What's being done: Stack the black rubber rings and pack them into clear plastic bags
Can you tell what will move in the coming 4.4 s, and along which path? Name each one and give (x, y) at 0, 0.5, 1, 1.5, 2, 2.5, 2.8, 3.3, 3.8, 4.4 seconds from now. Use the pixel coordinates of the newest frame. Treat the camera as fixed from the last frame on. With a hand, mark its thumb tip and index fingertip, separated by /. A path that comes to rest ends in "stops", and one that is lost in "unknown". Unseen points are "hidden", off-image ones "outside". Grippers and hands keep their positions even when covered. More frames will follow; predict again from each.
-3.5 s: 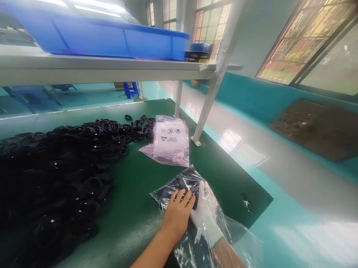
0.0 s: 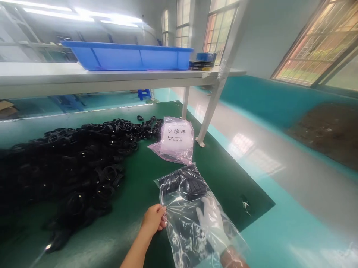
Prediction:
stack of black rubber rings: hidden hidden hidden (105, 236) (106, 244) (103, 247) (96, 251) (97, 246) (102, 247) (103, 246)
left hand: (166, 207)/(165, 215) (139, 231)/(141, 235) (80, 228)/(95, 219) (99, 251)/(103, 248) (82, 226)/(92, 224) outside/(95, 243) outside/(95, 237) (84, 259)/(92, 229) (78, 218)/(86, 212) (78, 232)/(92, 207)
right hand: (196, 219)/(197, 202) outside/(193, 252) unknown

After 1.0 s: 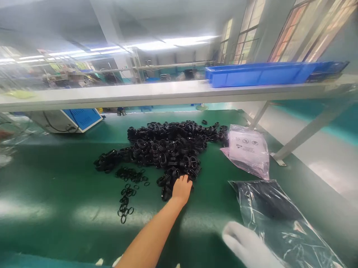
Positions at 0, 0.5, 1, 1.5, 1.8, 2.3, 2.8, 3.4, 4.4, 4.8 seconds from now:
stack of black rubber rings: hidden (194, 200) (196, 207) (195, 207) (192, 208) (191, 204) (193, 207) stops
left hand: (185, 186)/(191, 185) (192, 209)/(194, 209) (183, 186)/(187, 188) (183, 222)/(190, 202) (190, 222)/(190, 198) (189, 208)/(189, 191) (181, 180)/(184, 178) (182, 189)/(188, 176) (172, 186)/(169, 189) (164, 219)/(173, 216)

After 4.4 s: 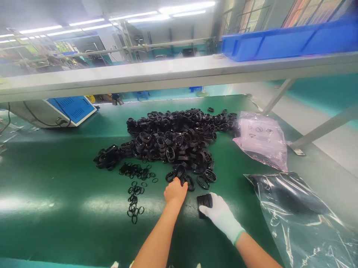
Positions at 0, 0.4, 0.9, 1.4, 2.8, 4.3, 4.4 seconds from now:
left hand: (184, 183)/(180, 186) (179, 219)/(187, 214) (195, 225)/(193, 197) (198, 224)/(194, 197) (185, 232)/(185, 202) (196, 227)/(191, 198) (196, 227)/(191, 198)
right hand: (203, 207)/(207, 199) (204, 207)/(207, 200) (204, 207)/(207, 198) (204, 208)/(207, 199) (200, 211)/(207, 200) (197, 209)/(213, 191) (198, 208)/(213, 191)

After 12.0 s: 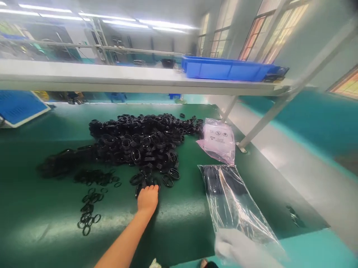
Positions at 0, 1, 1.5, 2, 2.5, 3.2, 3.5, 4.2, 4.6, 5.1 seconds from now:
left hand: (156, 194)/(156, 193) (163, 215)/(165, 214) (149, 198)/(152, 183) (157, 221)/(163, 198) (163, 221)/(163, 196) (143, 196)/(141, 195) (142, 199)/(143, 198) (134, 193)/(135, 191) (136, 201)/(143, 190) (143, 212)/(141, 196)

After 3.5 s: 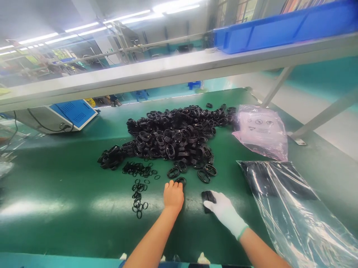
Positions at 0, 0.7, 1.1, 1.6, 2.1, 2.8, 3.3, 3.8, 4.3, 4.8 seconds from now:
stack of black rubber rings: (208, 201) (208, 200) (208, 201) (208, 201) (205, 202) (205, 202) (201, 202) (202, 203) (201, 200) (200, 204)
left hand: (182, 190)/(182, 189) (174, 185)/(175, 183) (177, 191)/(182, 182) (184, 203)/(180, 187) (203, 218)/(198, 192) (190, 198)/(182, 184) (194, 217)/(192, 192) (197, 220)/(197, 194) (185, 178)/(188, 178) (194, 215)/(189, 221)
right hand: (208, 201)/(207, 195) (208, 201)/(207, 193) (208, 201)/(208, 194) (208, 201)/(208, 195) (209, 200)/(208, 197) (203, 204)/(209, 194) (203, 204)/(208, 195) (199, 207)/(211, 193) stops

